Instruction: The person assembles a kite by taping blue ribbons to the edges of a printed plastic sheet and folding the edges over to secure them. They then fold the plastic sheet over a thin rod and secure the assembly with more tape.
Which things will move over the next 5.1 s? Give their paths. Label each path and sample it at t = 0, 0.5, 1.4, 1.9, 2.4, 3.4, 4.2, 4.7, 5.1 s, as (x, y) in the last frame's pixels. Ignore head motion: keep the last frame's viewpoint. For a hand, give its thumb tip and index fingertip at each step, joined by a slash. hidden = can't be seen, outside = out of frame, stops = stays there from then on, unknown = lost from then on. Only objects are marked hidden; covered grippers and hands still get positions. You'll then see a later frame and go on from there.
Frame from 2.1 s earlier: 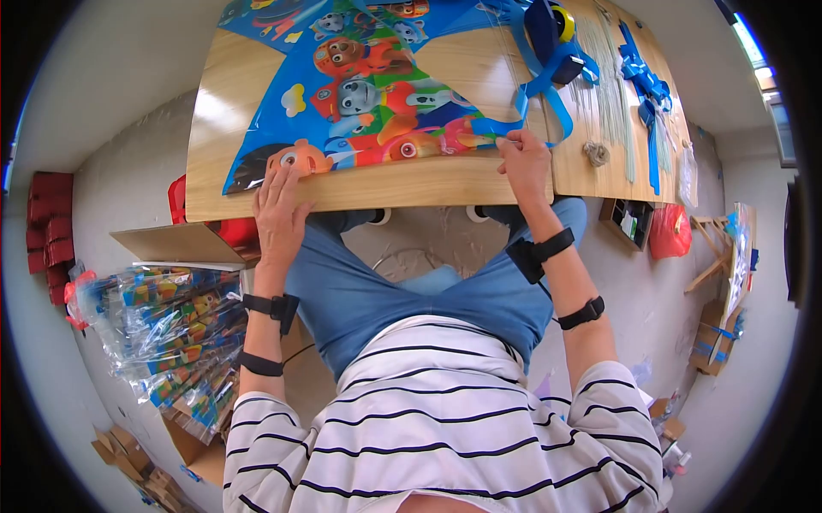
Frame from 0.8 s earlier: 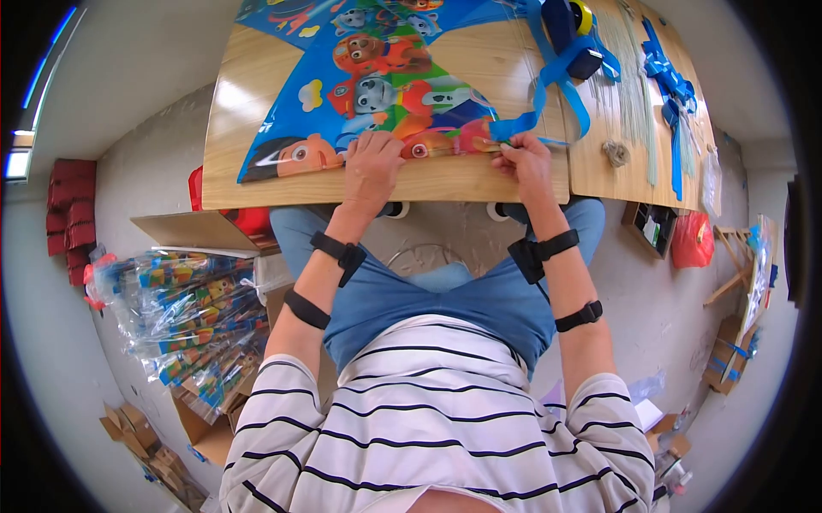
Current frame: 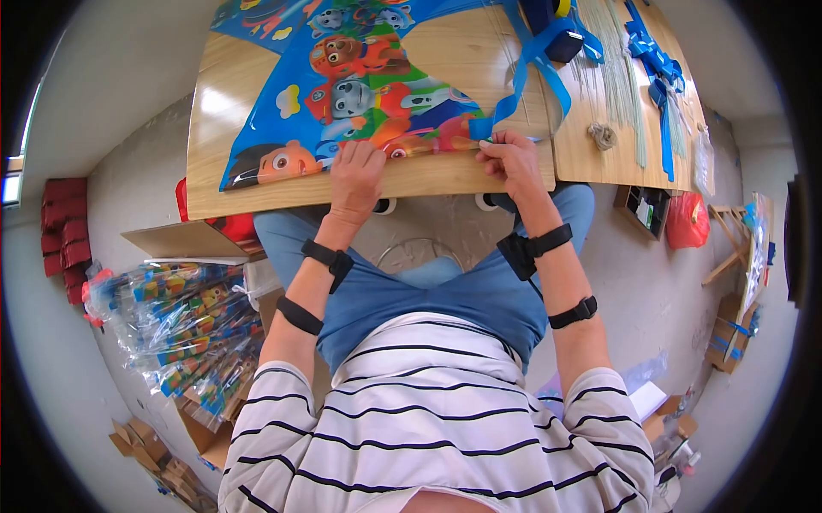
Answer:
blue cartoon-printed plastic kite sheet: (360, 77) (361, 79) (353, 82) (345, 80) (340, 80) (354, 74) (345, 79) stops
left hand: (379, 161)/(381, 159) (376, 172)/(380, 166) (373, 183)/(385, 162) (319, 213)/(293, 169) (273, 195)/(237, 173) (240, 160)/(235, 164) (242, 168)/(238, 165) stops
right hand: (483, 143)/(488, 143) (483, 149)/(485, 149) (392, 199)/(395, 153) (390, 209)/(382, 158) (398, 209)/(382, 160) unknown

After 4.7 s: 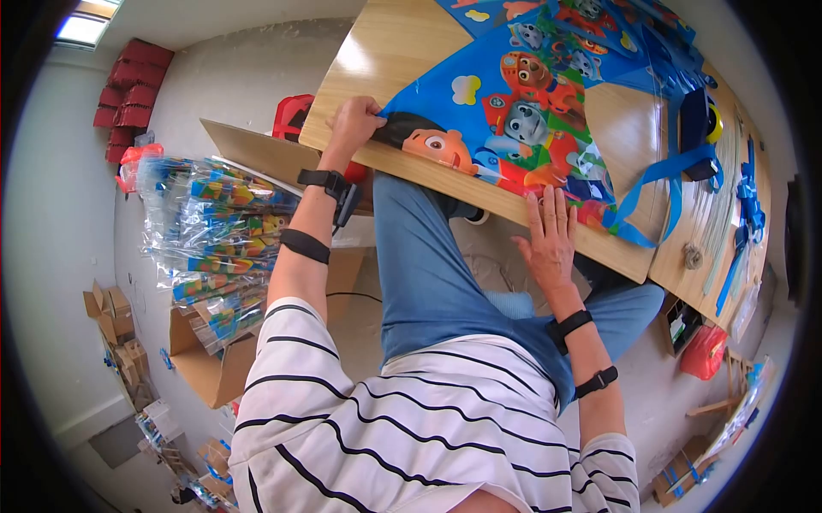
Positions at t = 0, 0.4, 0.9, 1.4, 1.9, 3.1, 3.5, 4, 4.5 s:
blue cartoon-printed plastic kite sheet: (530, 99) (533, 98) (535, 102) (537, 101) (535, 104) (552, 104) (552, 104) (540, 101) (538, 102)
left hand: (382, 123)/(377, 117) (382, 122)/(376, 114) (380, 125)/(375, 117) (413, 90)/(400, 81) (444, 69)/(429, 69) (622, 40)/(611, 26) (618, 41)/(615, 33) (519, 40)/(503, 28) (515, 40)/(500, 27)
right hand: (519, 241)/(534, 193) (521, 242)/(532, 193) (523, 243)/(536, 196) (520, 240)/(535, 194) (521, 241)/(538, 197) (534, 227)/(536, 194) stops

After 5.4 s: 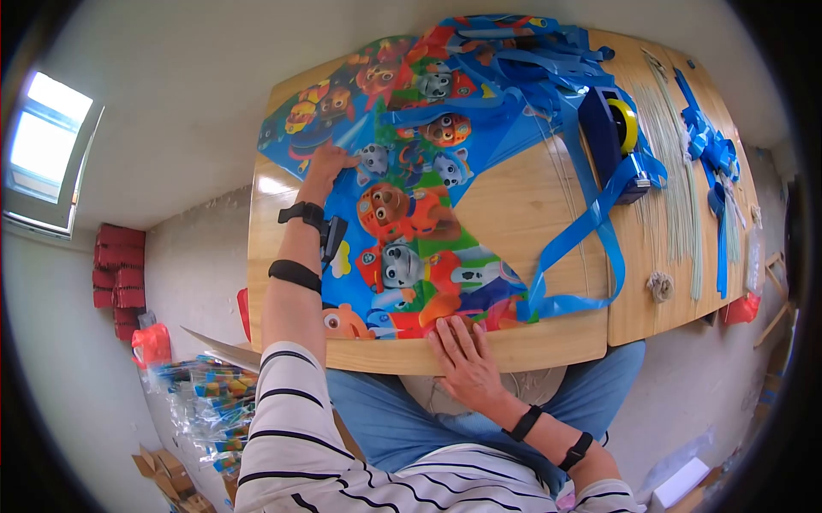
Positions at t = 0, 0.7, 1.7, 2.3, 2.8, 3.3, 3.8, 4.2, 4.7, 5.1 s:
left hand: (358, 158)/(348, 156) (356, 165)/(348, 161) (351, 164)/(345, 159) (351, 165)/(345, 159) (350, 165)/(344, 158) (348, 163)/(340, 158) (342, 312)/(317, 285) (366, 380)/(327, 337) (331, 364)/(291, 335) (338, 368)/(297, 339)

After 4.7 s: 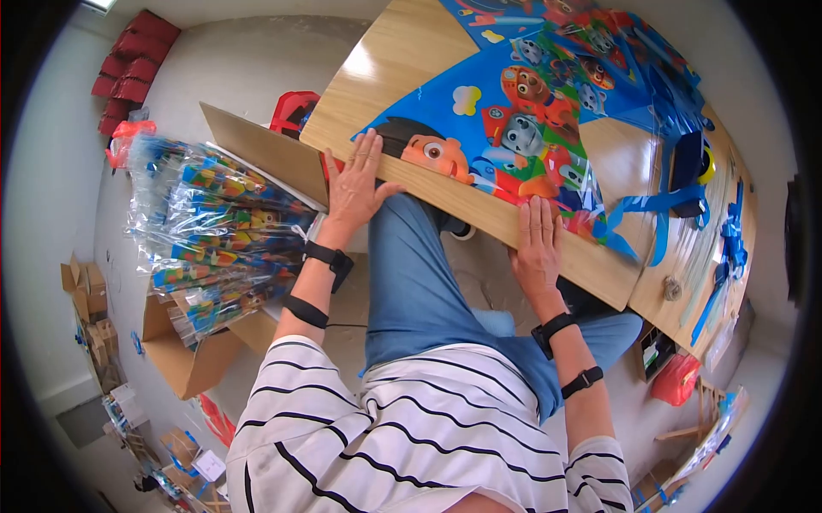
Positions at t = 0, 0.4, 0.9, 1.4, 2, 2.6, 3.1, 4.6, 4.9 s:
left hand: (404, 187)/(377, 136) (428, 188)/(406, 135) (491, 254)/(494, 189) (485, 240)/(483, 175) (380, 148)/(355, 116) (388, 121)/(373, 125) (376, 127)/(373, 121) (365, 135)/(362, 130) (368, 137)/(367, 128)
right hand: (519, 245)/(528, 203) (519, 243)/(526, 205) (507, 251)/(529, 205) (486, 248)/(503, 188) stops

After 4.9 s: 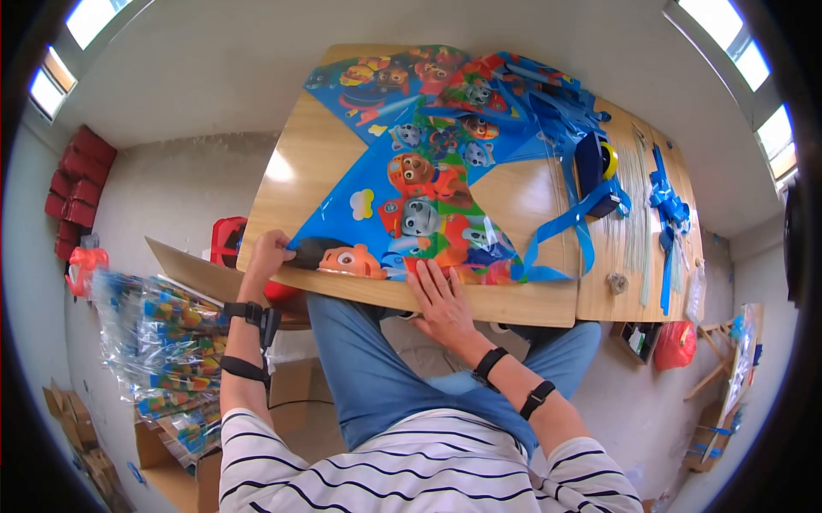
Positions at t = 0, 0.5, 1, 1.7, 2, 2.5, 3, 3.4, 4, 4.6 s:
long blue ribbon kite tail: (573, 215) (573, 215) (573, 215) (573, 215) (573, 215) (573, 215) (573, 215) (573, 215) (573, 215) (565, 239)
left hand: (293, 255)/(290, 247) (285, 258)/(282, 251) (361, 307)/(352, 265) (328, 290)/(295, 259) (370, 278)/(352, 242) (433, 304)/(420, 258) (456, 311)/(447, 270) (466, 315)/(455, 275) stops
right hand: (415, 323)/(412, 273) (416, 321)/(409, 273) (417, 318)/(409, 274) (419, 318)/(409, 274) (419, 318)/(411, 274) (417, 316)/(418, 272) (426, 313)/(429, 277) (453, 318)/(463, 283) (518, 291)/(550, 284) (559, 246)/(558, 245)

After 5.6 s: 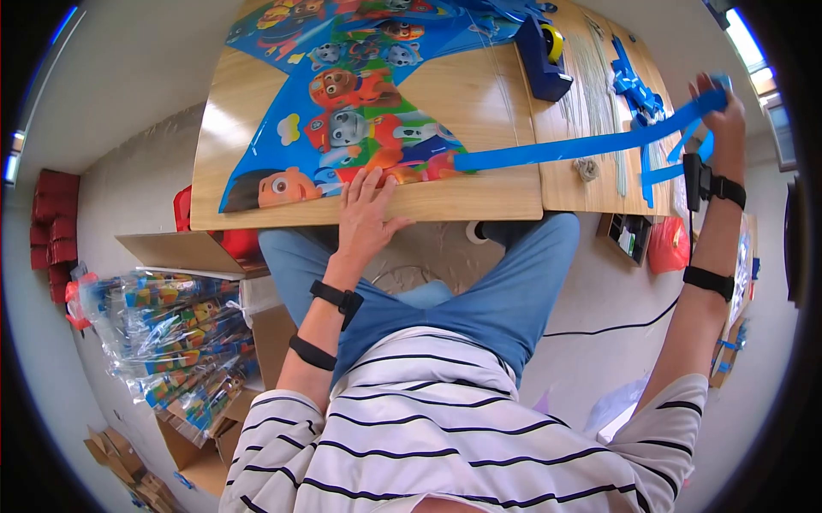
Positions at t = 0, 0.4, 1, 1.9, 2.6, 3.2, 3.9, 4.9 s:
long blue ribbon kite tail: (636, 137) (404, 65) (306, 142) (306, 142) (306, 142) (274, 170) (298, 160) (281, 167)
left hand: (407, 219)/(392, 178) (405, 220)/(389, 180) (403, 219)/(387, 178) (406, 221)/(391, 178) (399, 217)/(387, 178) (174, 194)/(169, 194) (272, 149)/(275, 143) (251, 159)/(251, 157)
right hand: (723, 84)/(706, 72) (251, 78)/(254, 80) (442, 139)/(452, 123) (427, 177)/(433, 162) (421, 198)/(435, 164) stops

